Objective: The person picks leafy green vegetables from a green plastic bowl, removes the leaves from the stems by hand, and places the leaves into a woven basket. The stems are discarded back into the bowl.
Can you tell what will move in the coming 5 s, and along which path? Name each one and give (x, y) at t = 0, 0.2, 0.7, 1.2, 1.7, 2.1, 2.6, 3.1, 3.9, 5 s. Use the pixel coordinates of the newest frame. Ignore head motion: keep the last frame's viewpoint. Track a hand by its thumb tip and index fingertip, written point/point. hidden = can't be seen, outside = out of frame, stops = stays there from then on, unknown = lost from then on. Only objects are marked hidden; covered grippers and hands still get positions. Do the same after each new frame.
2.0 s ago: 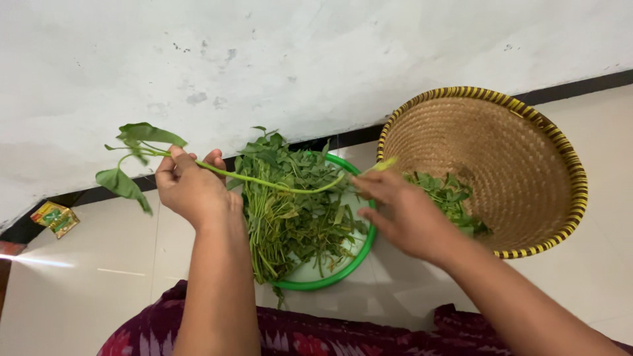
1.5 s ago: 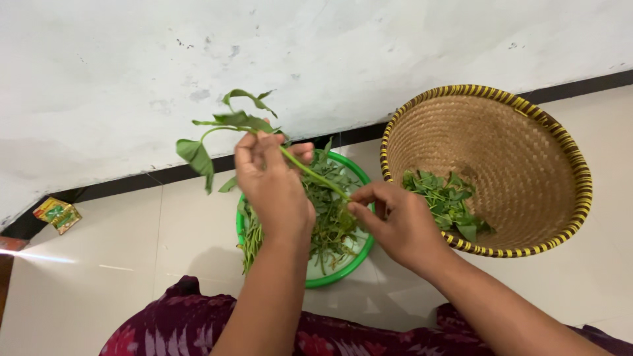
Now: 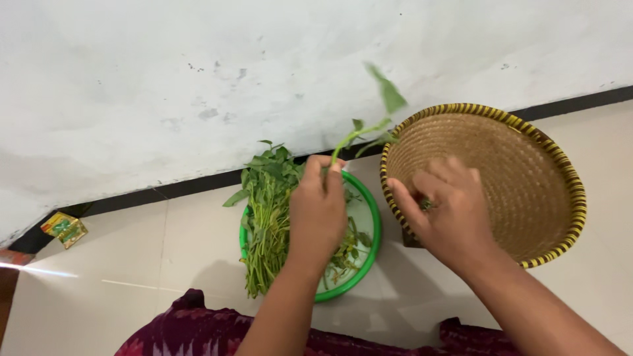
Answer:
leafy water spinach stalk: (341, 146) (374, 160) (389, 165) (393, 170) (385, 166) (392, 177) (394, 175) (397, 178) (404, 172) (404, 193)
left hand: (335, 165)/(342, 170) (368, 176)/(367, 174) (382, 183)/(379, 187) (387, 183)/(382, 190) (373, 179)/(373, 186) (387, 187)/(385, 192) (388, 184)/(387, 190) (383, 189)/(394, 201) (391, 184)/(400, 198) (395, 192)/(411, 207)
right hand: (396, 186)/(412, 192) (424, 169)/(424, 151) (433, 173)/(444, 167) (434, 176)/(446, 169) (478, 148)/(482, 149) (424, 178)/(422, 165) (474, 149)/(472, 148) (432, 173)/(430, 168) (494, 125)/(484, 129) (417, 193)/(414, 183)

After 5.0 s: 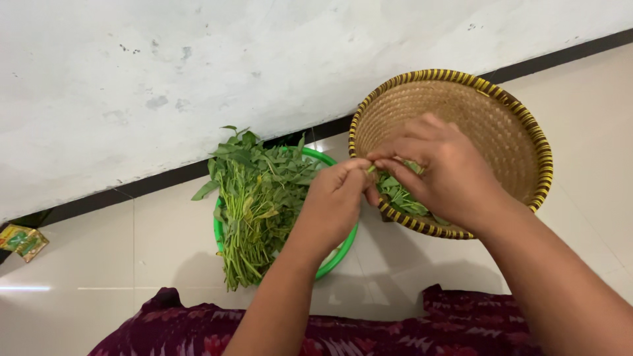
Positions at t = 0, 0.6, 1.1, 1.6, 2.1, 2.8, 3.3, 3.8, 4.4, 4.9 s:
leafy water spinach stalk: (371, 170) (375, 153) (357, 180) (367, 164) (374, 170) (369, 182) (383, 169) (417, 135) hidden hidden
left hand: (361, 169)/(380, 183) (363, 168)/(378, 151) (350, 165)/(361, 177) (357, 160)/(364, 170) (363, 164)/(374, 174) (368, 181)/(359, 170) (380, 174)/(370, 152) (310, 148)/(303, 136) (226, 188)/(224, 191) (261, 242)/(255, 230)
right hand: (383, 168)/(380, 158) (394, 142)/(390, 144) (374, 177)/(367, 158) (385, 159)/(382, 159) (389, 149)/(380, 147) (376, 186)/(382, 177) (396, 156)/(382, 165) (433, 136)/(424, 128) (346, 158)/(339, 151) (338, 167)/(330, 165)

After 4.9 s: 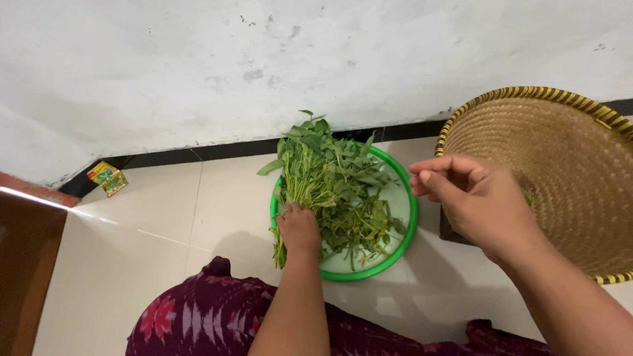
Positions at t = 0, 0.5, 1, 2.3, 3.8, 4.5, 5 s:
leafy water spinach stalk: hidden (304, 170) (364, 120) (396, 128) (369, 125) (435, 130) (433, 133)
left hand: (306, 232)/(303, 218) (302, 184)/(301, 175) (345, 141)/(353, 144) (390, 156)/(397, 152) (351, 151)/(367, 145) (396, 144)/(408, 155) (388, 146)/(401, 156)
right hand: (425, 176)/(414, 172) (425, 182)/(412, 177) (415, 183)/(406, 155) (396, 202)/(389, 199) (396, 216)/(394, 203) (514, 142)/(519, 140) (591, 116)/(563, 130)

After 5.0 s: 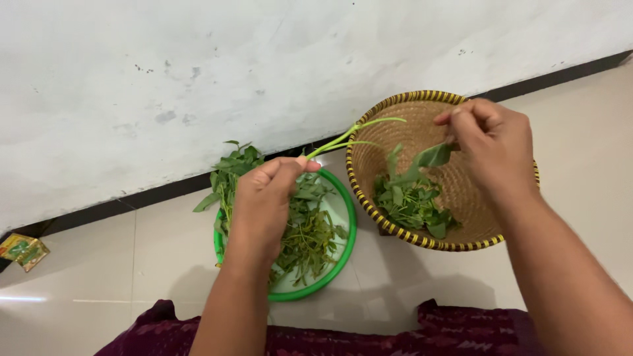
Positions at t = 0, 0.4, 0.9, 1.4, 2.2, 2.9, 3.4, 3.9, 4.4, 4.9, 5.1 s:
leafy water spinach stalk: (336, 141) (347, 152) (361, 162) (360, 159) (367, 165) (368, 165) (362, 177) (370, 169) (371, 166) (354, 183) (358, 184)
left hand: (299, 160)/(315, 166) (316, 165)/(330, 173) (342, 170)/(354, 178) (337, 168)/(350, 177) (342, 175)/(355, 184) (347, 176)/(362, 182) (353, 180)/(363, 185) (365, 176)/(373, 170) (359, 176)/(370, 170) (340, 182)/(354, 179) (351, 182)/(359, 189)
right hand: (455, 108)/(440, 122) (397, 139)/(392, 124) (389, 159)/(392, 149) (428, 137)/(424, 136) (440, 123)/(429, 134) (423, 137)/(419, 140) (367, 179)/(369, 170) (381, 158)/(374, 163) (446, 123)/(448, 115) (370, 188)/(369, 177) (369, 188)/(373, 178)

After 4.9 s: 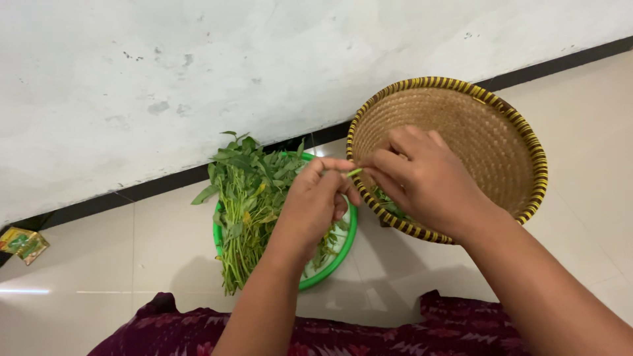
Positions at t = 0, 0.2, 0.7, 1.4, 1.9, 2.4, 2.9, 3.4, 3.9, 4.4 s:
leafy water spinach stalk: (353, 173) (357, 173) (367, 160) hidden hidden hidden hidden hidden hidden hidden
leafy water spinach stalk: hidden hidden hidden hidden hidden hidden hidden (229, 169) (201, 141) (170, 122)
left hand: (338, 172)/(353, 169) (349, 172)/(359, 179) (358, 164)/(373, 165) (292, 199)/(281, 192) (253, 238)/(241, 222) (261, 234)/(238, 215) (262, 216)/(247, 203) (231, 188)/(222, 181) (207, 155)/(201, 159) (178, 138)/(182, 133)
right hand: (370, 178)/(368, 166) (368, 178)/(373, 167) (380, 156)/(375, 164) (364, 168)/(361, 159) (331, 158)/(311, 157) (339, 164)/(323, 166) (347, 162)/(333, 165) (346, 161)/(332, 164) (343, 173)/(327, 172) (313, 217)/(304, 212)

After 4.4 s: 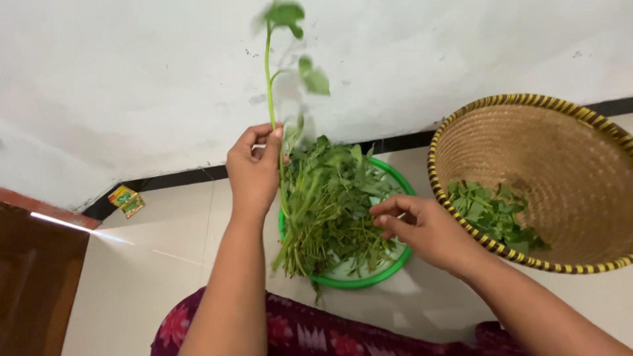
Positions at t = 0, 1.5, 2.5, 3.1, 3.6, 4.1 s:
leafy water spinach stalk: (273, 119) (345, 105) (438, 159) (444, 164) (436, 172) (457, 192)
left hand: (278, 132)/(280, 129) (327, 127)/(330, 127) (410, 166)/(412, 151) (420, 170)/(426, 153) (426, 176)/(430, 160) (449, 194)/(454, 179)
right hand: (383, 220)/(374, 214) (459, 163)/(466, 175) (574, 164)/(564, 162) (555, 166)/(548, 152) (525, 180)/(519, 181) (576, 163)/(560, 164)

